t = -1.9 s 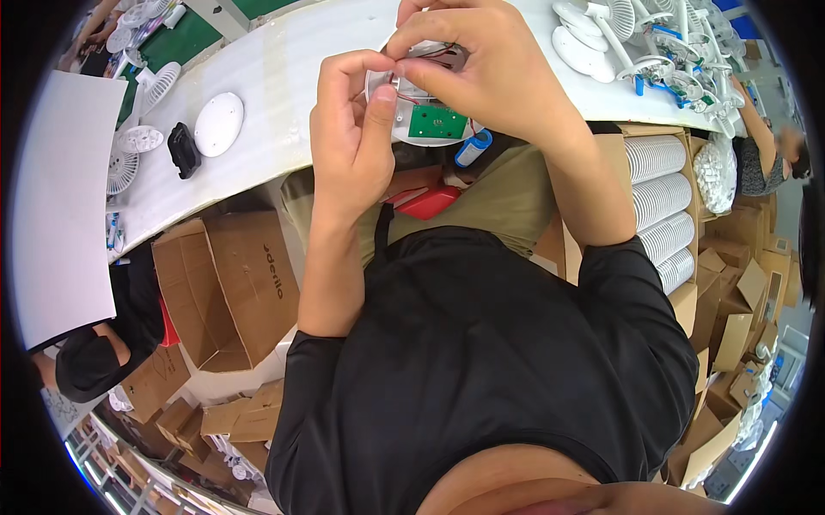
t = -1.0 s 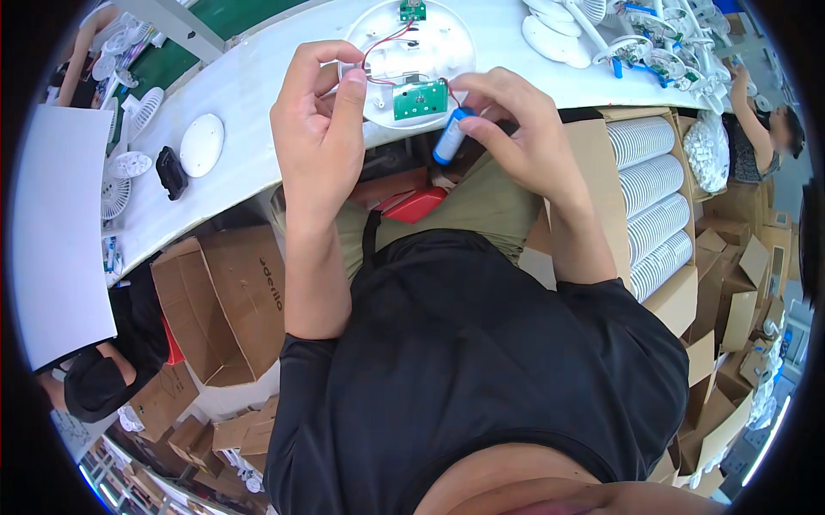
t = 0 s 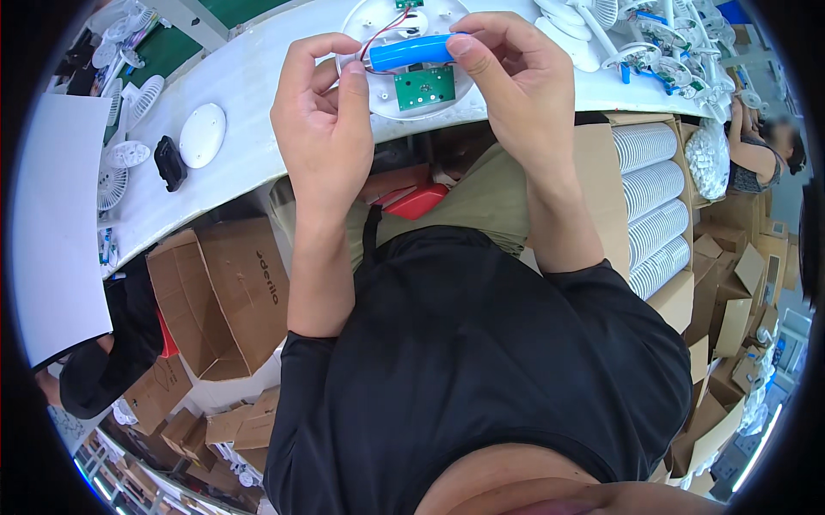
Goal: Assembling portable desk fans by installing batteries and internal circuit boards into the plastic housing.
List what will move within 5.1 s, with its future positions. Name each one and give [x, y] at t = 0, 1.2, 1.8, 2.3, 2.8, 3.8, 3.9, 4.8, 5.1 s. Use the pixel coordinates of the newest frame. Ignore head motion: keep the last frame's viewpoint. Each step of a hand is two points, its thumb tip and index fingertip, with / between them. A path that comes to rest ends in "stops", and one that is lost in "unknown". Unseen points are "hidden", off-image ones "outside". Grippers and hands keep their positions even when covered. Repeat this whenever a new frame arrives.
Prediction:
white desk fan: [407, 67] [355, 76] [382, 62] [378, 66] [417, 61] [372, 52] [366, 55] [396, 111] [389, 115]
blue cylindrical battery: [412, 53] [353, 81] [382, 66] [377, 73] [421, 65] hidden hidden hidden hidden
white round base cover: [559, 10] [516, 12] [465, 43] [481, 47] [517, 63] [425, 97] [422, 100] [410, 154] [390, 159]
left hand: [358, 71]/[357, 45] [307, 102]/[303, 86] [322, 89]/[314, 70] [315, 99]/[309, 75] [369, 89]/[360, 65] [349, 126]/[311, 81] [352, 135]/[316, 89] [361, 196]/[328, 140] [280, 170]/[334, 134]
right hand: [449, 50]/[453, 36] [504, 6]/outside [481, 49]/[498, 36] [495, 60]/[502, 27] [531, 70]/[536, 34] [480, 81]/[484, 23] [466, 88]/[467, 30] [436, 166]/[425, 79] [419, 196]/[390, 116]

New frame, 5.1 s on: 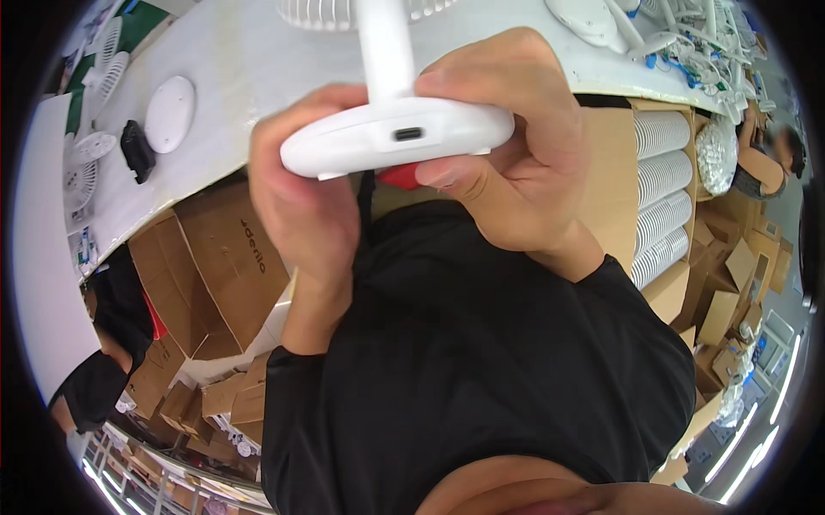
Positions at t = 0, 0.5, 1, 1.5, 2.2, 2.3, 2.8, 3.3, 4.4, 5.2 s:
white desk fan: [391, 90] [408, 125] [394, 129] [417, 113] [467, 129] [469, 108] outside outside outside outside
white round base cover: [397, 152] [332, 162] [307, 170] [337, 204] [336, 199] [353, 204] [359, 30] outside outside outside
white desk fan: hidden hidden hidden hidden hidden hidden [127, 13] [127, 13] outside [431, 7]
left hand: [267, 150]/[326, 108] [173, 115]/[264, 74] [180, 93]/[240, 78] [224, 164]/[327, 139] [229, 128]/[333, 106] [241, 129]/[349, 126] [278, 45]/[291, 48] [326, 81]/[322, 81] outside [409, 52]/[372, 2]
right hand: [419, 178]/[393, 93] [381, 176]/[341, 77] [370, 200]/[331, 79] [363, 219]/[305, 106] [373, 242]/[339, 63] [393, 242]/[342, 68] [385, 49]/[366, 16] outside outside [477, 26]/outside

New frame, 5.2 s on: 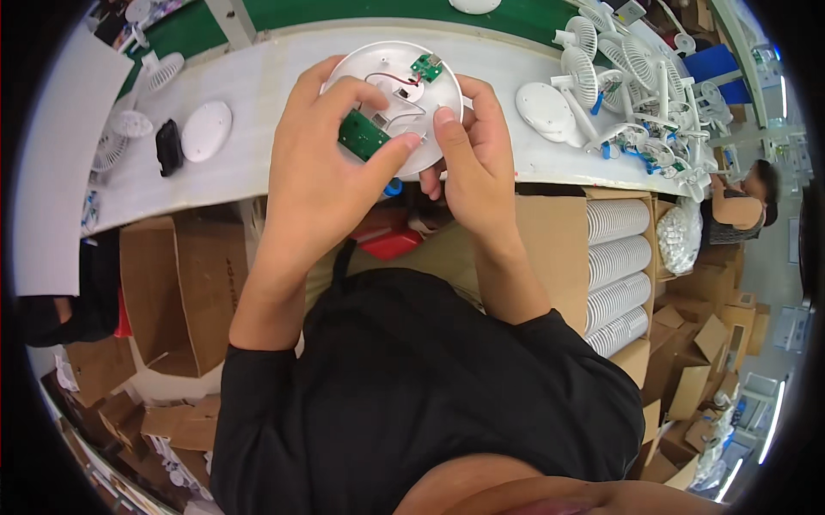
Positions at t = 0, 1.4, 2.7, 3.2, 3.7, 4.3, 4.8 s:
white desk fan: [397, 106] [390, 159] [396, 147] [407, 137] [414, 122] [416, 128] [400, 120]
blue cylindrical battery: [392, 188] [401, 223] [429, 201] [445, 193] [458, 169] [424, 125] [406, 115]
left hand: [385, 136]/[364, 92] [400, 136]/[400, 121] [373, 135]/[370, 114] [369, 134]/[366, 112] [369, 143]/[363, 122] [376, 148]/[370, 127] [366, 141]/[374, 105]
right hand: [439, 120]/[429, 91] [410, 130]/[399, 112] [396, 112]/[382, 100] [404, 109]/[385, 104] [461, 150]/[460, 140] [453, 145]/[457, 120] [439, 124]/[437, 100]

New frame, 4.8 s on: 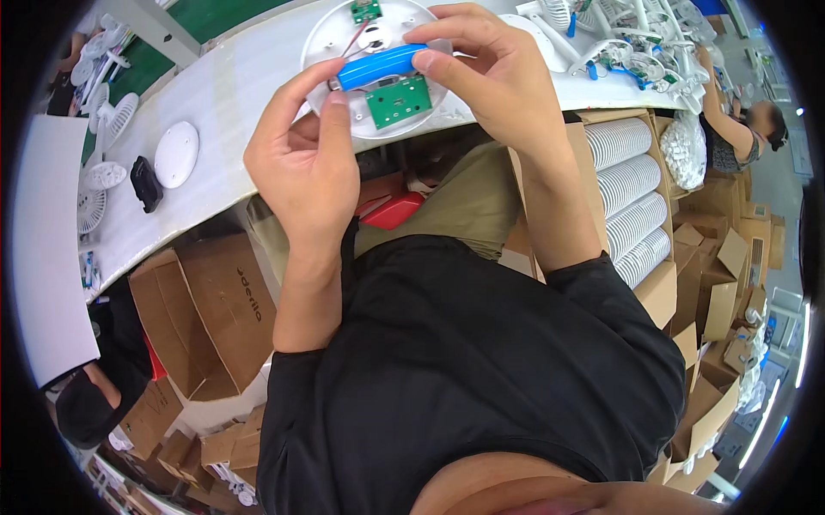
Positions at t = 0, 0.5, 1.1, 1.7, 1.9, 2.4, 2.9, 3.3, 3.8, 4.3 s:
white desk fan: [374, 70] [372, 68] [363, 86] [361, 95] [351, 89] [344, 93] [337, 65] [329, 68] [338, 101] [336, 111]
blue cylindrical battery: [382, 66] [376, 66] [356, 95] [358, 104] [347, 97] [339, 99] hidden hidden hidden hidden
white round base cover: [531, 36] [531, 36] [531, 36] [481, 31] [450, 31] [447, 40] [398, 96] [366, 118] [354, 141] [357, 164]
left hand: [344, 101]/[343, 62] [329, 106]/[331, 69] [313, 121]/[310, 92] [301, 128]/[304, 95] [295, 126]/[279, 85] [292, 125]/[259, 82] [330, 140]/[306, 90] [340, 172]/[301, 115] [327, 196]/[296, 145] [317, 216]/[298, 158]
right hand: [419, 66]/[411, 41] [426, 66]/[402, 40] [461, 71]/[454, 28] [479, 35]/outside [456, 50]/[476, 8] [454, 56]/[463, 21] [447, 93]/[462, 25] [412, 117]/[420, 54] [397, 168]/[415, 72] [388, 211]/[360, 128]

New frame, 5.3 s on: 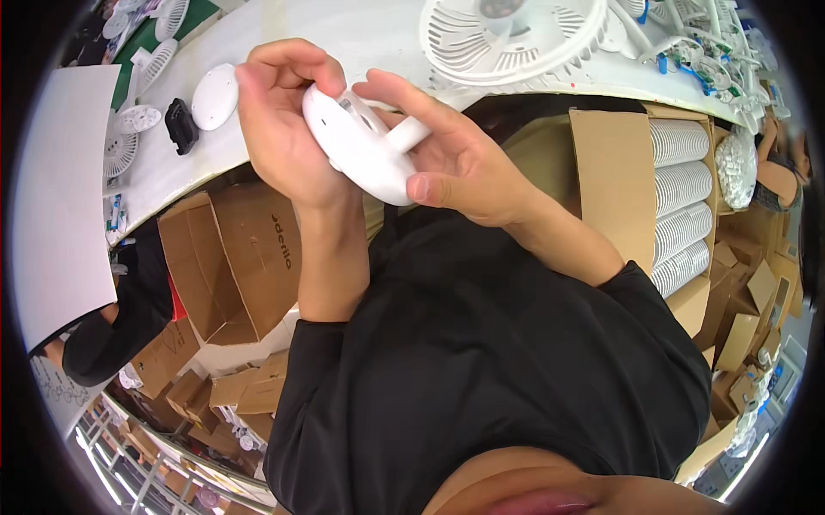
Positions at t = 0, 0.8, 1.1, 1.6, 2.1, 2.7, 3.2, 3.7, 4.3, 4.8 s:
white desk fan: [432, 109] [443, 137] [456, 135] [438, 85] outside outside stops
white round base cover: [351, 152] [360, 206] [345, 203] [327, 196] outside outside stops
white desk fan: hidden hidden hidden hidden outside outside outside outside [371, 42] [392, 54]
blue cylindrical battery: hidden hidden hidden hidden hidden hidden hidden [349, 5] [418, 127] [429, 142]
left hand: [219, 78]/[309, 58] [238, 139]/[341, 130] [247, 141]/[348, 121] [269, 117]/[360, 110] [349, 67]/[348, 71] outside outside outside [393, 78]/[374, 42] [362, 56]/[358, 54]
right hand: [405, 191]/[368, 81] [381, 218]/[340, 89] [386, 246]/[348, 85] [412, 244]/[354, 71] outside outside [359, 1]/[351, 5] outside [444, 53]/[426, 26] [463, 71]/[458, 29]

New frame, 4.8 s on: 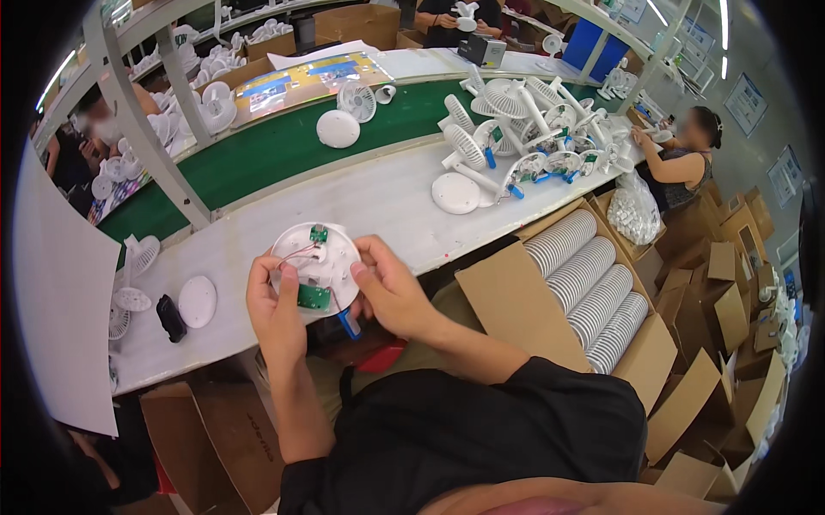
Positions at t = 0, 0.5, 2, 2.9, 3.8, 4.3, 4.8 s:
white desk fan: [316, 268] [339, 255] [336, 246] [340, 252] [349, 247] [341, 239] [375, 191]
blue cylindrical battery: [349, 324] hidden [383, 283] [405, 269] [353, 242] [334, 240] [379, 195]
white desk fan: hidden hidden hidden [233, 202] [233, 202] [233, 202] [250, 180]
left hand: [296, 274]/[294, 273] [315, 262]/[306, 249] [302, 261]/[307, 251] [308, 271]/[311, 258] [323, 270]/[322, 250] [321, 266]/[315, 241] [239, 210]/[219, 208]
right hand: [358, 272]/[349, 243] [335, 249]/[322, 240] [389, 281]/[385, 260] [379, 288]/[364, 262] [368, 243]/[363, 232] [357, 234]/[360, 225] [391, 190]/[392, 161]

